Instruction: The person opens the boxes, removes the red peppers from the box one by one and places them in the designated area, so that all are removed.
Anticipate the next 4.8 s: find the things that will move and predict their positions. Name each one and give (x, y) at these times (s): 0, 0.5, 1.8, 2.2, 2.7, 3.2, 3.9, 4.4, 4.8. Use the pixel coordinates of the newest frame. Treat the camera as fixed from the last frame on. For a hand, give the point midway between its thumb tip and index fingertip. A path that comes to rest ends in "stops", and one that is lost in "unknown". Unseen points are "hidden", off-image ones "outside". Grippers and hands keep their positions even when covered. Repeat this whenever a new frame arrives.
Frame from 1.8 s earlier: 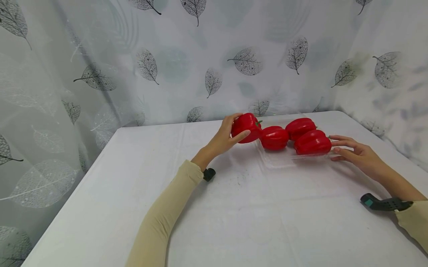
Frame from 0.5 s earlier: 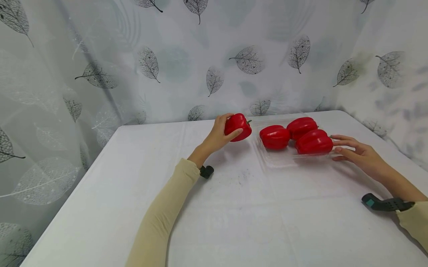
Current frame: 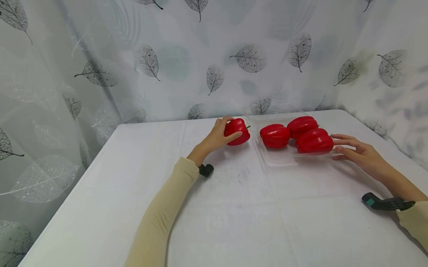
left hand: (238, 126) (239, 130) (239, 132) (239, 131) (240, 130) (240, 128) (244, 126) (249, 127) (251, 127)

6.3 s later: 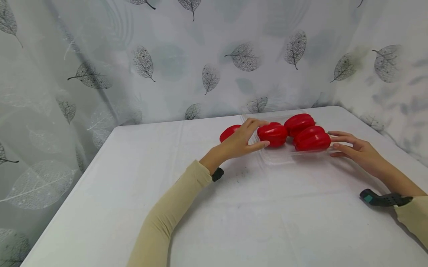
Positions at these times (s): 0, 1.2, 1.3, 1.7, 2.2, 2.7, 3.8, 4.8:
left hand: (271, 135) (290, 136) (291, 136) (294, 140) (299, 141) (304, 142) (308, 140) (309, 139)

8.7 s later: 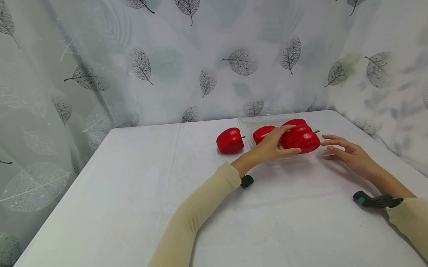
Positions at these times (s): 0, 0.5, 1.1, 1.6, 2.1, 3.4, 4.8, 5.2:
red bell pepper: (300, 139) (300, 140) (300, 141) (302, 146) (301, 149) (292, 154) (286, 155) (285, 158)
left hand: (298, 140) (297, 140) (296, 141) (298, 146) (297, 148) (287, 149) (281, 152) (281, 155)

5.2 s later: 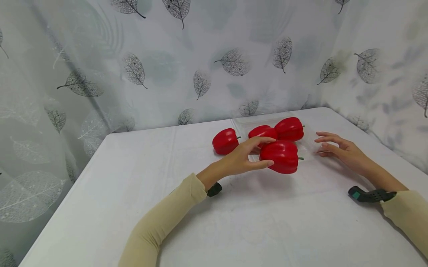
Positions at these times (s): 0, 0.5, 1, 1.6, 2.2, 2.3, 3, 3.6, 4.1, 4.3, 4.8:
red bell pepper: (279, 156) (275, 159) (271, 161) (267, 162) (259, 163) (257, 162) (245, 157) (235, 154) (231, 153) (230, 155) (228, 157)
left hand: (275, 153) (270, 156) (267, 158) (263, 159) (255, 161) (253, 160) (241, 155) (232, 152) (227, 151) stops

